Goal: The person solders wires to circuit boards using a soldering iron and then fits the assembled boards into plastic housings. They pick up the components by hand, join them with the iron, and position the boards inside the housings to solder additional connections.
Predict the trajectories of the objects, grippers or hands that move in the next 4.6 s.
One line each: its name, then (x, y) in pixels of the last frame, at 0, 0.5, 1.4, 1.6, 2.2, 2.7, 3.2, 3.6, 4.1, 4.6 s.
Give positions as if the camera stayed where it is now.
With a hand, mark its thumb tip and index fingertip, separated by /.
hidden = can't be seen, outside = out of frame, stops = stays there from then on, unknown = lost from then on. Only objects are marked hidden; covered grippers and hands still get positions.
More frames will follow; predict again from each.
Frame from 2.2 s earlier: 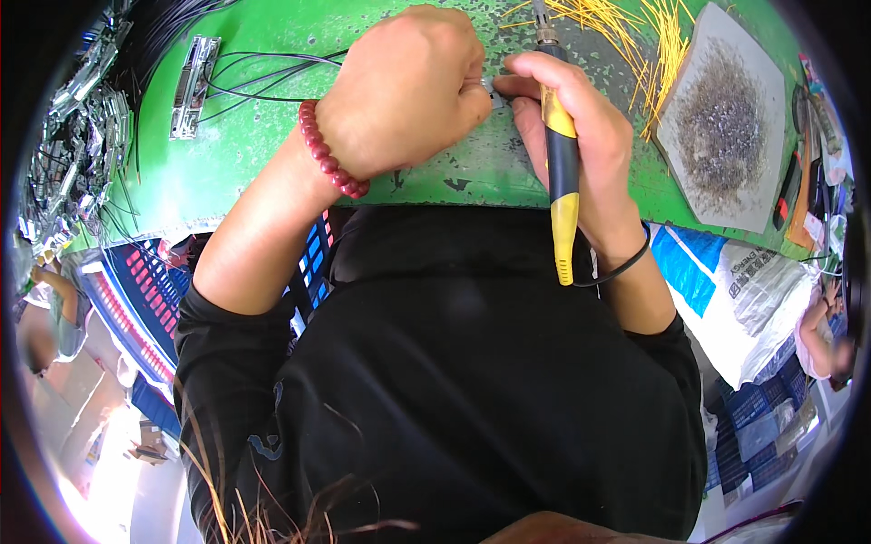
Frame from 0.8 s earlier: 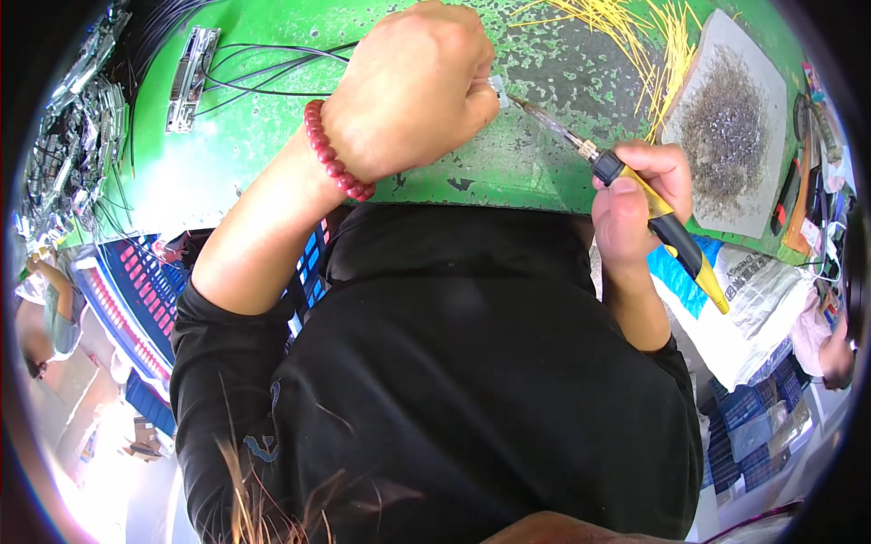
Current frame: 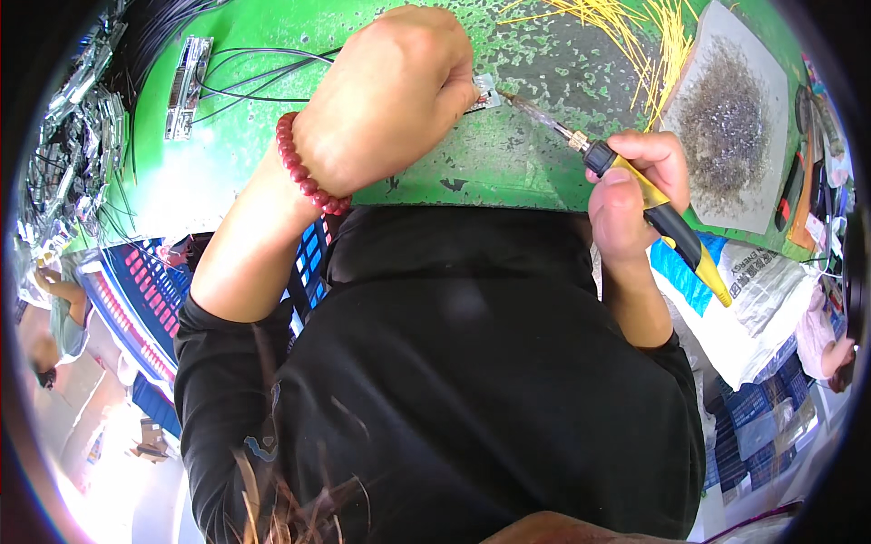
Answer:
yellow and black soldering iron: (627, 180) (626, 174) (628, 168) (642, 157) (633, 154) (622, 160) (619, 166) (632, 169) (624, 145) (598, 134)
left hand: (466, 87)/(451, 80) (469, 89)/(447, 80) (459, 101)/(456, 90) (448, 110)/(460, 100) (441, 114)/(474, 99) (450, 119)/(471, 101) (449, 119)/(471, 97) (447, 112)/(470, 102) (440, 121)/(464, 94) outside
right hand: (606, 171)/(617, 145) (603, 166)/(613, 140) (608, 157)/(618, 132) (627, 151)/(633, 120) (613, 146)/(622, 118) (593, 148)/(606, 124) (577, 156)/(591, 135) (602, 157)/(616, 132) (594, 142)/(606, 106) (549, 114)/(575, 75)

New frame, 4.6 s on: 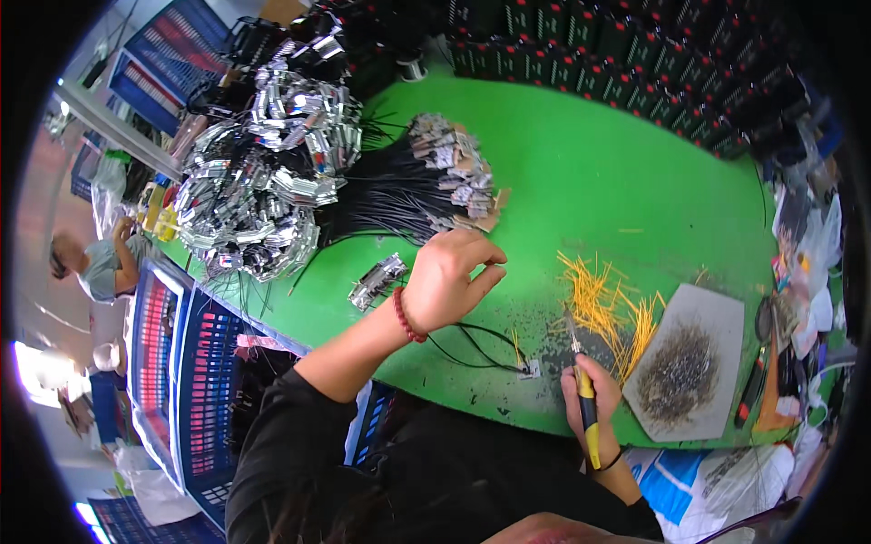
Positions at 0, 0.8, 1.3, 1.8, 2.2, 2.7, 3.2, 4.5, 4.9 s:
yellow and black soldering iron: (585, 389) (597, 377) (640, 396) (632, 321) (614, 347) (592, 269) (579, 361) (574, 367) (574, 360)
black plastic housing: hidden outside (399, 138) (539, 350) (568, 350) (524, 287) stops
left hand: (496, 273)/(495, 264) (354, 15)/(337, 13) (353, 248)/(346, 229) (415, 353)/(430, 338) (527, 320)/(527, 291) (527, 336)/(532, 331) (531, 351)/(532, 338) (521, 348)/(516, 346) (521, 351)/(516, 349)
right hand: (563, 378)/(579, 358) (581, 366)/(589, 344) (626, 377)/(636, 358) (628, 311)/(621, 316) (612, 338)/(606, 340) (588, 271)/(585, 270) (544, 352)/(558, 333) (538, 357)/(550, 341) (537, 354)/(550, 332)

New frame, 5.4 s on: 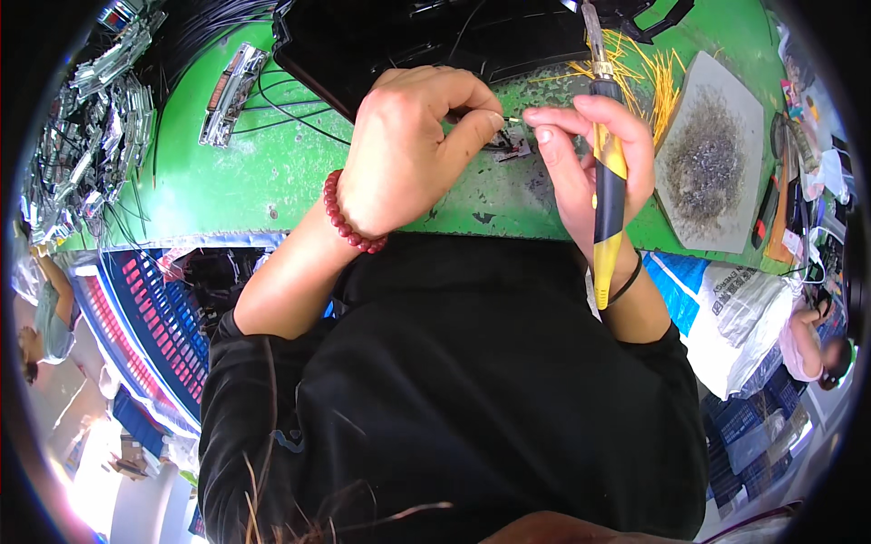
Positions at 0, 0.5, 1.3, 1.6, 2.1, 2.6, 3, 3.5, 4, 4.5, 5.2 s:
yellow and black soldering iron: (608, 150) (603, 154) (606, 151) (600, 152) (600, 152) (599, 155) (599, 145) (589, 156) (591, 145) (591, 143) (579, 135)
right hand: (537, 128)/(571, 99) (532, 137)/(559, 109) (537, 136)/(561, 108) (535, 139)/(557, 114) (536, 138)/(560, 109) (538, 143)/(556, 120) (527, 144)/(557, 102) (524, 143)/(542, 129) (521, 139)/(544, 109) (518, 134)/(541, 102) (515, 136)/(537, 86)

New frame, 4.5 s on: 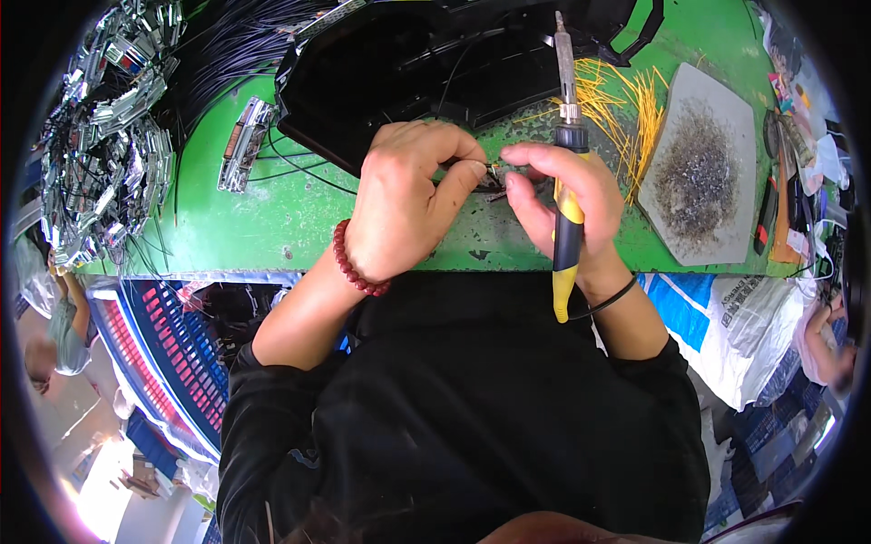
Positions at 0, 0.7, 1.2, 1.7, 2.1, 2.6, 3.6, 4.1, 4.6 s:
yellow and black soldering iron: (570, 177) (560, 170) (563, 164) (560, 160) (574, 159) (591, 183) (538, 178) (622, 200) (742, 254)
right hand: (505, 173)/(518, 144) (502, 176)/(516, 127) (500, 164)/(523, 117) (495, 165)/(517, 111) (508, 157)/(545, 113) (524, 177)/(558, 143) (511, 190)/(507, 154) (580, 190)/(591, 148) (744, 231)/(746, 230)

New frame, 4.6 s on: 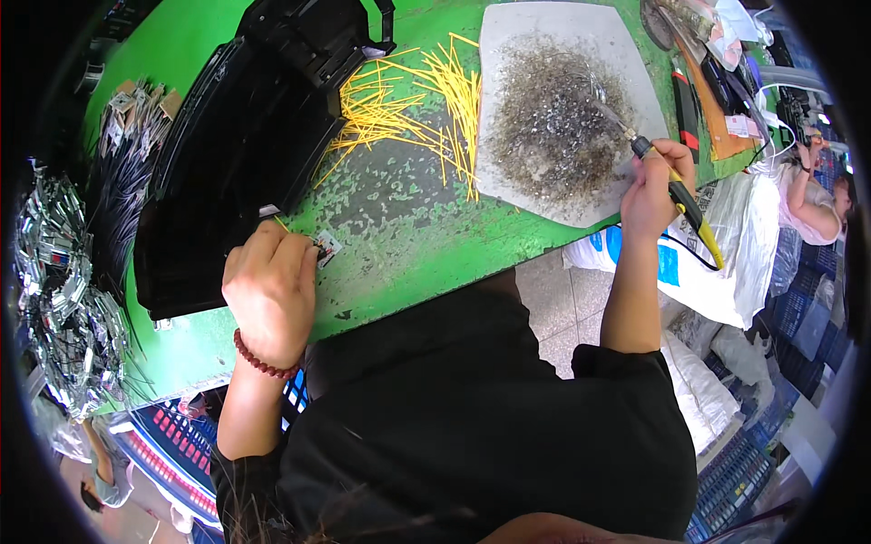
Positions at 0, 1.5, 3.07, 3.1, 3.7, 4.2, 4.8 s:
yellow and black soldering iron: (663, 174) (472, 222) (441, 237) (441, 237) (443, 243) (450, 237) (436, 222)
right hand: (654, 148)/(657, 145) (447, 227)/(458, 195) (416, 245)/(424, 217) (415, 245)/(422, 217) (416, 254)/(430, 219) (423, 246)/(438, 213) (391, 228)/(386, 189)

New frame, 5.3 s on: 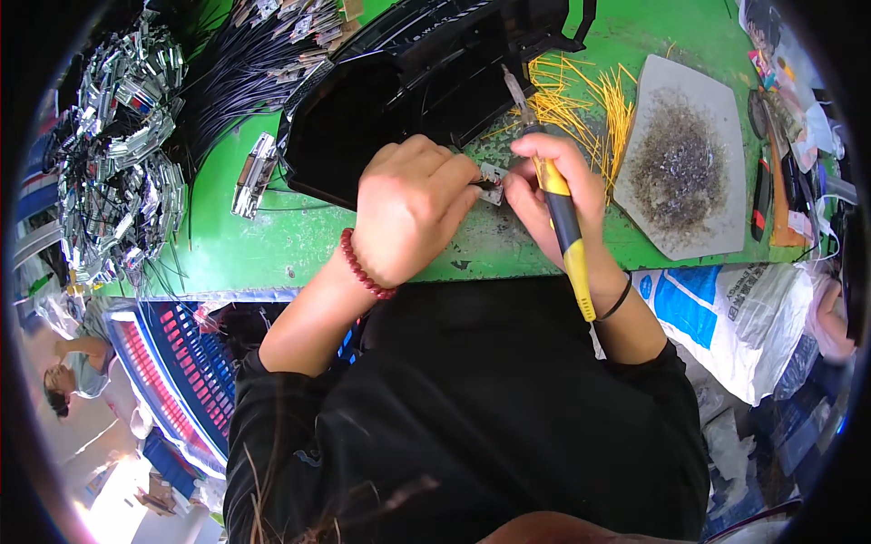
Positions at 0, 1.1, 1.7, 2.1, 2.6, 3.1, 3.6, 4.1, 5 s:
yellow and black soldering iron: (550, 180) (534, 198) (590, 225) (594, 208) (588, 196) (580, 201) (618, 231) (605, 235) (606, 233)
small circuit board with wires: (490, 184) (488, 189) (493, 187) hidden hidden hidden (501, 169) stops
left hand: (470, 196)/(470, 179) (453, 188)/(504, 181) (464, 179)/(493, 171) (510, 209)/(510, 197) (506, 208)/(501, 200) (484, 195)/(486, 188) (484, 180)/(483, 177) stops
right hand: (507, 181)/(514, 149) (508, 193)/(504, 169) (538, 230)/(564, 199) (547, 207)/(568, 170) (536, 218)/(571, 156) (542, 193)/(548, 157) (607, 222)/(599, 196) (584, 230)/(591, 210) (586, 230)/(593, 210)

